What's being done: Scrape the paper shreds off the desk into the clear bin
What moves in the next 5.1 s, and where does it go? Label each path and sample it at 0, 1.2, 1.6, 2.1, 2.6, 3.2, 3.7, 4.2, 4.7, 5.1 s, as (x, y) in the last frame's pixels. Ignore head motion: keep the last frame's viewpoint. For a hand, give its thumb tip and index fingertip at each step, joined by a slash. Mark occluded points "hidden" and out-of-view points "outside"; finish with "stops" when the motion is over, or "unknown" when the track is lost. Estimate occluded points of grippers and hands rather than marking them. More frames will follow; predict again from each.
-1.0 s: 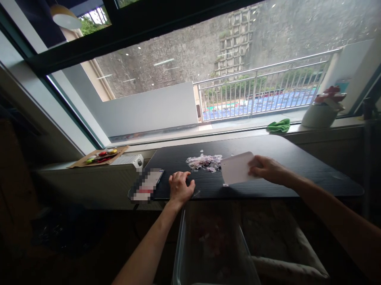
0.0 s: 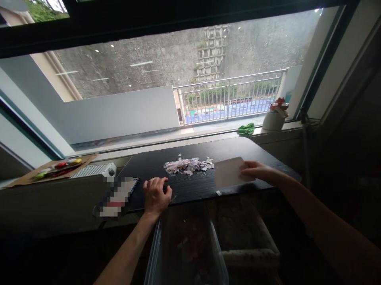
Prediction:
white plastic scraper card: (230, 173) (212, 161) (220, 164) (214, 168) (220, 170) (224, 181) (215, 184) (207, 188) (218, 172) (208, 173)
left hand: (167, 186)/(168, 181) (168, 187)/(169, 181) (168, 187)/(169, 181) (168, 187)/(169, 181) (167, 186)/(168, 181) (168, 187)/(171, 184) (191, 203)/(188, 194) (187, 205)/(188, 195) (177, 196)/(178, 194) (174, 194)/(176, 193)
right hand: (240, 174)/(237, 171) (221, 164)/(220, 162) (228, 168)/(228, 167) (222, 169)/(222, 168) (226, 175)/(228, 174) (232, 184)/(234, 185) (222, 188)/(224, 188) (217, 192)/(217, 191) (225, 177)/(227, 176) (215, 178)/(216, 177)

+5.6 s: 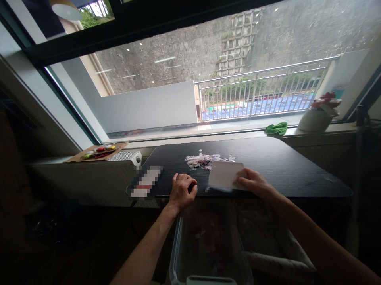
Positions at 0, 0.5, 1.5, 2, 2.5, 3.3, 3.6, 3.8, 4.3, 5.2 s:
white plastic scraper card: (226, 176) (223, 179) (255, 156) (252, 158) (254, 161) (260, 161) (255, 163) (251, 163) (251, 166) (259, 164)
left hand: (195, 186)/(196, 186) (195, 186)/(196, 186) (192, 177)/(194, 176) stops
right hand: (236, 179)/(235, 176) (234, 183)/(232, 179) (259, 160)/(262, 158) (259, 160)/(258, 158) (264, 163)/(262, 161) (270, 164)/(267, 163) (268, 166)/(264, 164) (263, 166)/(259, 164) (263, 167)/(259, 165) (271, 168)/(268, 165)

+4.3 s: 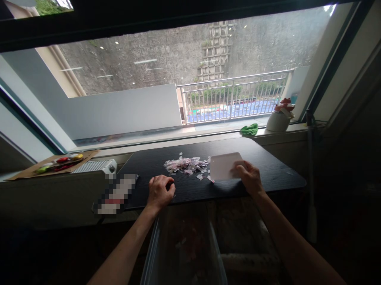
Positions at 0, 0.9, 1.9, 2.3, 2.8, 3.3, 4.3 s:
white plastic scraper card: (226, 166) (234, 164) (234, 169) (231, 171) (235, 177) (231, 173) (235, 172)
left hand: (172, 184)/(173, 183) (173, 184)/(174, 183) (188, 183)/(189, 180) (219, 199)/(217, 189) (220, 199)/(217, 189) (219, 199)/(216, 189) (195, 182)/(195, 180)
right hand: (236, 167)/(233, 165) (243, 167)/(241, 164) (242, 171)/(242, 166) (240, 173)/(240, 168) (244, 177)/(242, 171) (239, 173)/(239, 167) (246, 171)/(243, 164)

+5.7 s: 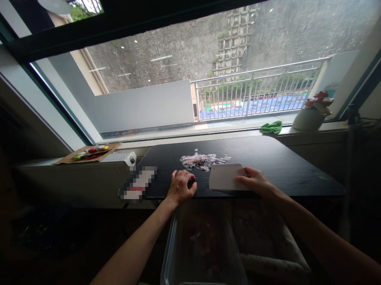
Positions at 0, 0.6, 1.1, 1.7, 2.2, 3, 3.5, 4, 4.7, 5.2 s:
white plastic scraper card: (227, 177) (224, 179) (233, 163) (234, 158) (226, 158) (243, 168) (239, 168) (238, 163) (256, 172) (254, 179)
left hand: (195, 183)/(194, 182) (194, 183)/(194, 182) (195, 185)/(195, 183) (194, 185)/(195, 183) (194, 185)/(195, 183) (194, 185)/(195, 183) (194, 184)/(195, 183) (195, 184)/(195, 183) (234, 196)/(230, 186) (231, 198)/(227, 190)
right hand: (235, 178)/(234, 174) (233, 180)/(232, 175) (244, 164)/(243, 159) (244, 161)/(243, 156) (235, 160)/(235, 156) (251, 168)/(251, 162) (248, 169)/(247, 162) (247, 164)/(247, 158) (266, 174)/(265, 171) (266, 179)/(264, 176)

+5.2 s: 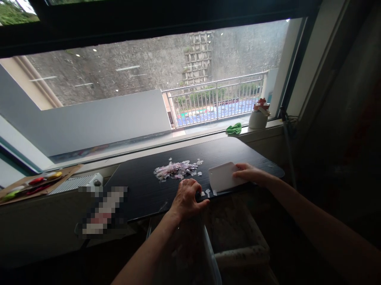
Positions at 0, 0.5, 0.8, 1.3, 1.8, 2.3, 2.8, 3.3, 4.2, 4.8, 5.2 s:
white plastic scraper card: (223, 177) (222, 173) (216, 175) (217, 178) (216, 176) (219, 176) (218, 179) (219, 160) (203, 161) stops
left hand: (206, 201)/(201, 194) (206, 200)/(201, 194) (206, 200)/(201, 194) (206, 201)/(201, 194) (205, 200)/(202, 196) (203, 201)/(202, 198) (204, 201)/(206, 201) (165, 191)/(167, 189) stops
right hand: (232, 176)/(230, 173) (229, 173)/(227, 169) (224, 175)/(222, 172) (226, 176)/(223, 172) (225, 176)/(224, 171) (228, 175)/(226, 171) (229, 176)/(226, 172) (225, 161)/(227, 158) (211, 162)/(211, 159) (209, 162)/(207, 159) (212, 160)/(210, 157)

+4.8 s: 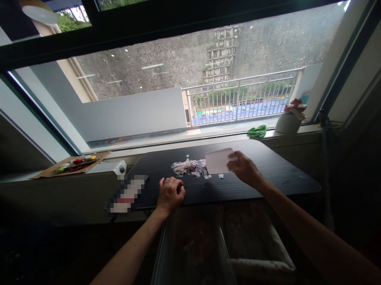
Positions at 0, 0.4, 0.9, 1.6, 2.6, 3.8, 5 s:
white plastic scraper card: (220, 162) (223, 162) (222, 168) (226, 168) (223, 185) (207, 183) (211, 186)
left hand: (182, 187)/(183, 187) (181, 187)/(183, 187) (182, 187)/(183, 187) (182, 187)/(183, 187) (182, 188)/(183, 188) (185, 197)/(185, 193) (187, 199)/(185, 193)
right hand: (229, 164)/(227, 160) (233, 162)/(231, 158) (233, 167)/(230, 163) (235, 170)/(236, 168) (231, 190)/(233, 189) (215, 184)/(216, 181) (218, 188)/(219, 184)

